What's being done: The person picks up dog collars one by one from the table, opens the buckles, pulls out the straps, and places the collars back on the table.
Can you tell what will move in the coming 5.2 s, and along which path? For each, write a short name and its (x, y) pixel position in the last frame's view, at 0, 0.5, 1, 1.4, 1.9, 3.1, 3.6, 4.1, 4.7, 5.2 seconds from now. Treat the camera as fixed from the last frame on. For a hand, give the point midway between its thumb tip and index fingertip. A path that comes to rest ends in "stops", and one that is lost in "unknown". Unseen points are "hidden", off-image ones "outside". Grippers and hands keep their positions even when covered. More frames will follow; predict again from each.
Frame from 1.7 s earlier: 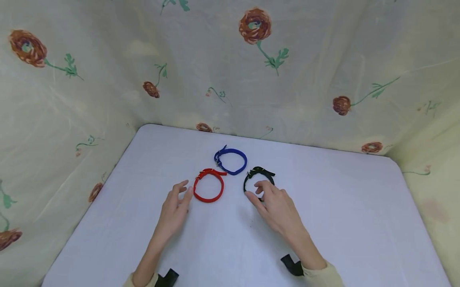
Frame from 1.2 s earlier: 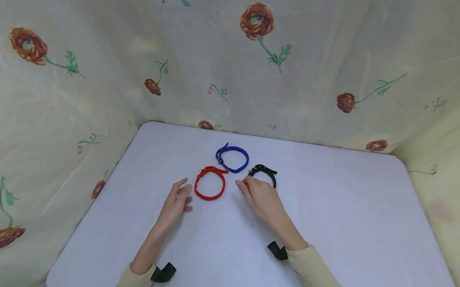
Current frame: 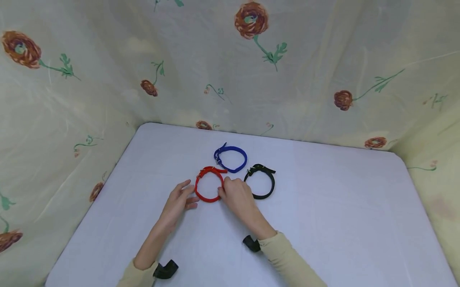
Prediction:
red dog collar: (210, 184) (212, 186) (216, 191) (217, 197) (222, 203) (227, 209) (231, 214) (236, 215) (240, 215) (244, 221)
left hand: (204, 180) (206, 183) (213, 189) (216, 195) (220, 194) (228, 198) (232, 202) (237, 203) (242, 204) (249, 206)
right hand: (233, 187) (237, 189) (241, 192) (243, 199) (249, 205) (253, 206) (254, 203) (253, 198) (251, 200) (252, 205)

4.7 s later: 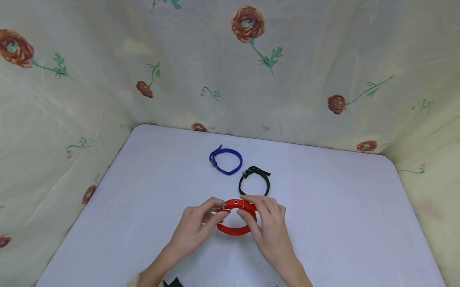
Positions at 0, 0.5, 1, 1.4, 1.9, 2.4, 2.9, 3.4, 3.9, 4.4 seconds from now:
red dog collar: (236, 217) (239, 223) (241, 224) (242, 226) (243, 227) (246, 226) (243, 229) stops
left hand: (238, 205) (245, 208) (247, 210) (247, 209) (246, 208) (240, 204) (245, 209) stops
right hand: (247, 202) (248, 207) (247, 210) (246, 210) (248, 209) (250, 207) (247, 212) stops

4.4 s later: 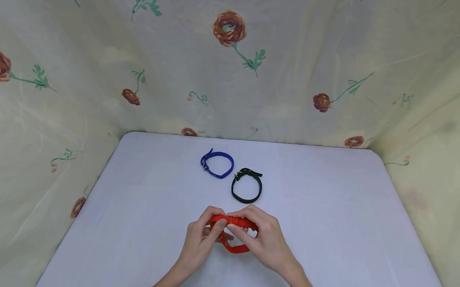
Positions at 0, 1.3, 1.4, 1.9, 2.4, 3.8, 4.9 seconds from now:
left hand: (236, 214) (222, 206) (222, 206) (226, 206) (237, 211) (246, 223) (240, 215)
right hand: (237, 217) (244, 212) (244, 212) (245, 211) (246, 208) (243, 217) (241, 216)

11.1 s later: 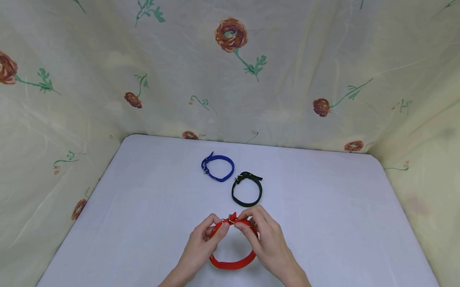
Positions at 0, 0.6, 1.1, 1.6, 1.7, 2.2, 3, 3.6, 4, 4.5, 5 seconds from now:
red dog collar: (233, 242) (233, 242) (233, 243) (233, 242) (233, 242) (230, 246) (239, 223) (240, 207) stops
left hand: (236, 219) (238, 218) (238, 219) (239, 218) (238, 219) (231, 219) (186, 194) (186, 194) (186, 195) (190, 199) (191, 200)
right hand: (245, 217) (243, 218) (244, 218) (244, 220) (244, 219) (250, 213) (303, 186) (313, 186) (303, 201) (302, 202) (303, 205)

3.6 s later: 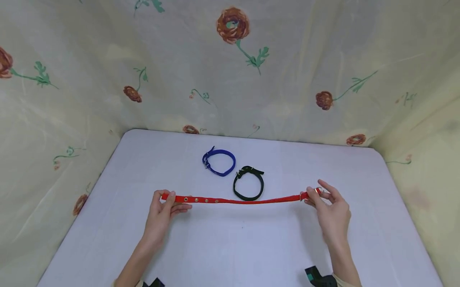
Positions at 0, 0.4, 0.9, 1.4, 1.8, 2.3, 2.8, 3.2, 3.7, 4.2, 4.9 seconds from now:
dark green dog collar: (249, 183) (249, 183) (249, 183) (249, 183) (249, 183) (249, 183) (249, 183) (249, 184) (249, 182) (245, 189) (239, 209)
left hand: (188, 189) (188, 191) (192, 194) (193, 195) (191, 193) (212, 184) (235, 177) (241, 178) (241, 175) (241, 181) (237, 195)
right hand: (315, 180) (305, 195) (304, 196) (305, 200) (305, 200) (302, 193) (279, 178) (267, 179) (269, 178) (264, 180) (258, 200)

